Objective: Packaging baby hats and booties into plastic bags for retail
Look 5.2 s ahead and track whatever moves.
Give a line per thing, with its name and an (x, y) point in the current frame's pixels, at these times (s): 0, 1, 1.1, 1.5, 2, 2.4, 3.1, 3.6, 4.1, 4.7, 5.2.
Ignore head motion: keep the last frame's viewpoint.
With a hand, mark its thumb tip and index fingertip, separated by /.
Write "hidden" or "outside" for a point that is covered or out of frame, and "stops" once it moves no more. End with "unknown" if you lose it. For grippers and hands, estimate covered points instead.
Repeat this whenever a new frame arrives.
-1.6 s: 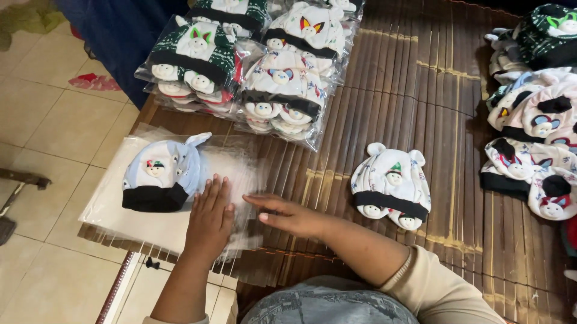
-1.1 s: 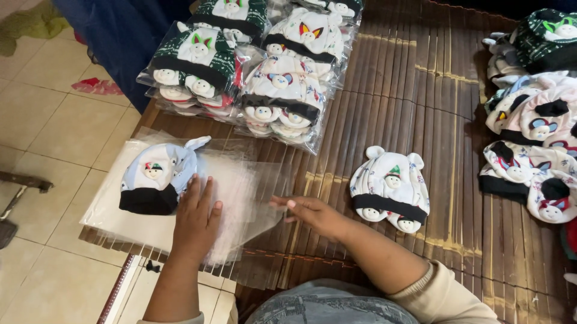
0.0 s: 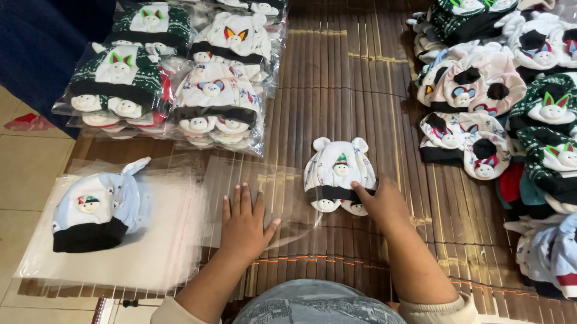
clear plastic bag: (257, 203) (278, 198) (279, 198) (278, 199) (284, 196) (284, 196) (284, 196) (279, 201) (327, 181) (332, 154) (334, 148)
white snowman hat and booties set: (340, 176) (383, 181) (384, 181) (395, 184) (391, 178) (391, 173) (384, 171) (385, 174) (412, 172) (416, 169) (416, 169)
left hand: (278, 223)/(261, 195) (335, 216)/(338, 185) (340, 221)/(342, 186) (342, 231)/(349, 197) (373, 201)/(396, 188) (375, 200)/(391, 188) (362, 203)/(367, 187) (332, 216)/(313, 182) (361, 218)/(359, 186) (341, 213)/(338, 188) (328, 193)/(337, 184)
right hand: (354, 185)/(375, 184) (397, 188)/(419, 178) (395, 189)/(420, 177) (406, 190)/(428, 184) (402, 190)/(422, 174) (400, 190)/(412, 172) (368, 211)/(372, 185) (384, 206)/(381, 185) (415, 201)/(420, 179) stops

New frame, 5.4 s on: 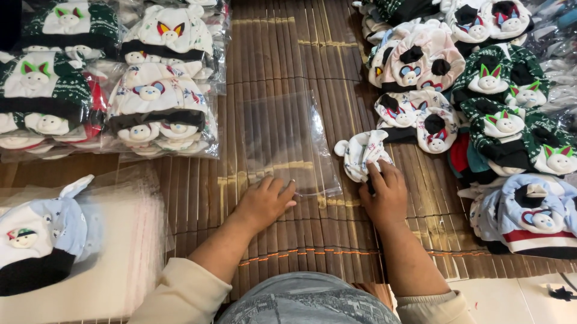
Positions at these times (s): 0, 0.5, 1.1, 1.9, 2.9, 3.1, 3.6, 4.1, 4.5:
clear plastic bag: (288, 146) (282, 135) (281, 140) (280, 138) (282, 132) (287, 134) (297, 151) (293, 145) (287, 151)
white snowman hat and booties set: (365, 155) (361, 158) (293, 231) (322, 194) (312, 184) (311, 184) (315, 171) (306, 163) (297, 164)
left hand: (291, 195)/(292, 183) (280, 184)/(288, 178) (284, 190)/(286, 168) (287, 183)/(300, 168) (282, 172)/(286, 161) (294, 174)/(298, 155) (319, 196)/(326, 172) (322, 203)/(329, 179) (320, 207)/(325, 179)
right hand: (368, 183)/(368, 162) (375, 178)/(377, 154) (332, 246)/(321, 222) (343, 198)/(343, 180) (321, 201)/(332, 182) (318, 203)/(327, 183) (321, 195)/(345, 181) (312, 195)/(333, 177) (306, 193)/(319, 164)

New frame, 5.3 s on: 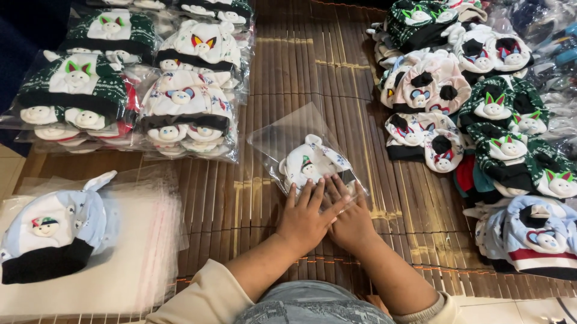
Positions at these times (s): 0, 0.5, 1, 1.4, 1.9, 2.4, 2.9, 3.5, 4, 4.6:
clear plastic bag: (308, 155) (303, 160) (303, 159) (303, 169) (302, 168) (308, 181) (301, 182) stops
white snowman hat and booties set: (314, 167) (299, 154) (295, 146) (300, 152) (301, 152) (306, 163) (300, 161) (297, 160) (297, 162) (299, 165)
left hand: (337, 217)/(348, 197) (334, 213)/(344, 195) (330, 213)/(340, 194) (296, 221)/(305, 196) (268, 183)/(257, 166) (276, 171)/(267, 152) (299, 168)/(299, 140) (302, 166)/(300, 141) (301, 166)/(299, 140) (298, 164)/(298, 140)
right hand: (324, 217)/(318, 189) (301, 192)/(293, 166) (292, 185)/(291, 161) (342, 264)/(324, 252) (345, 180)/(343, 183) (350, 186)/(354, 180) (300, 166)/(305, 140) stops

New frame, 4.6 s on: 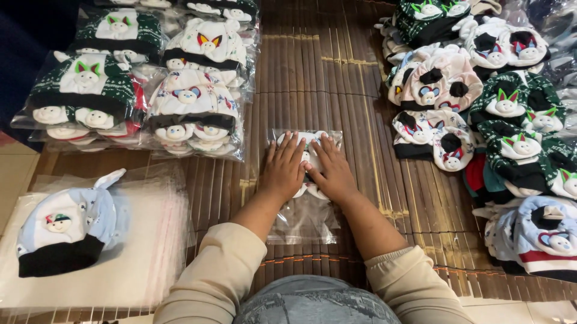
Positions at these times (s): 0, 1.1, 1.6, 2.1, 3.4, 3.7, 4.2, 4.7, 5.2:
clear plastic bag: (305, 183) (308, 185) (308, 184) (309, 184) (310, 174) (310, 170) (309, 167) (308, 170) (308, 173)
left hand: (305, 163)/(305, 139) (272, 194)/(265, 193) (265, 191)/(260, 190) (269, 206)/(268, 204) (263, 192)/(268, 189) (263, 192)/(268, 190) (269, 193)/(270, 193) (266, 202)/(263, 199) (266, 201)/(260, 198)
right hand: (306, 166)/(312, 141) (350, 203)/(350, 202) (351, 202)/(351, 202) (350, 204)/(349, 203) (361, 192)/(356, 191) (360, 193)/(356, 191) (358, 198)/(357, 194) (355, 201)/(353, 200) (352, 205)/(352, 207)

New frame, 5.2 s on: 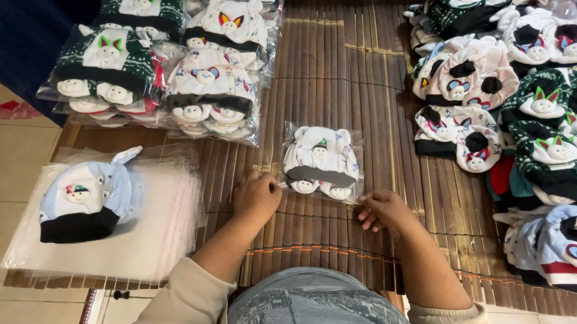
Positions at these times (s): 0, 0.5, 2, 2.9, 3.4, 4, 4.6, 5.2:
left hand: (278, 187)/(273, 185) (321, 164)/(323, 137) (319, 163)/(320, 140) (317, 163)/(316, 136) (318, 163)/(316, 137) (309, 161)/(308, 131) (216, 129)/(232, 100) (216, 135)/(224, 96)
right hand: (364, 198)/(364, 200) (325, 166)/(328, 146) (323, 166)/(324, 142) (322, 166)/(328, 142) stops

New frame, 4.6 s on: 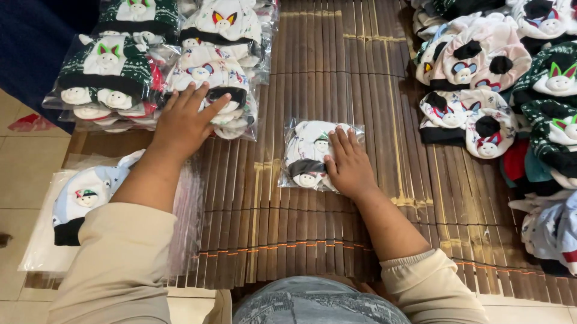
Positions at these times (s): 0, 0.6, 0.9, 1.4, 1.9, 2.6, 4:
clear plastic bag: (321, 155) (321, 155) (321, 155) (327, 158) (311, 168) (210, 69) (215, 82)
white snowman hat and booties set: (320, 155) (320, 155) (320, 155) (325, 158) (310, 168) (209, 69) (213, 81)
left hand: (215, 125)/(228, 96) (215, 131)/(221, 92) (220, 143)/(226, 99) (293, 172)/(281, 146) (287, 166)/(285, 161) (175, 75)/(167, 56) (269, 90)/(270, 60)
right hand: (326, 158)/(331, 133) (325, 158)/(331, 134) (326, 157)/(331, 132) (313, 196)/(308, 161) (303, 210)/(300, 178) (330, 188)/(337, 162) (336, 180)/(338, 165)

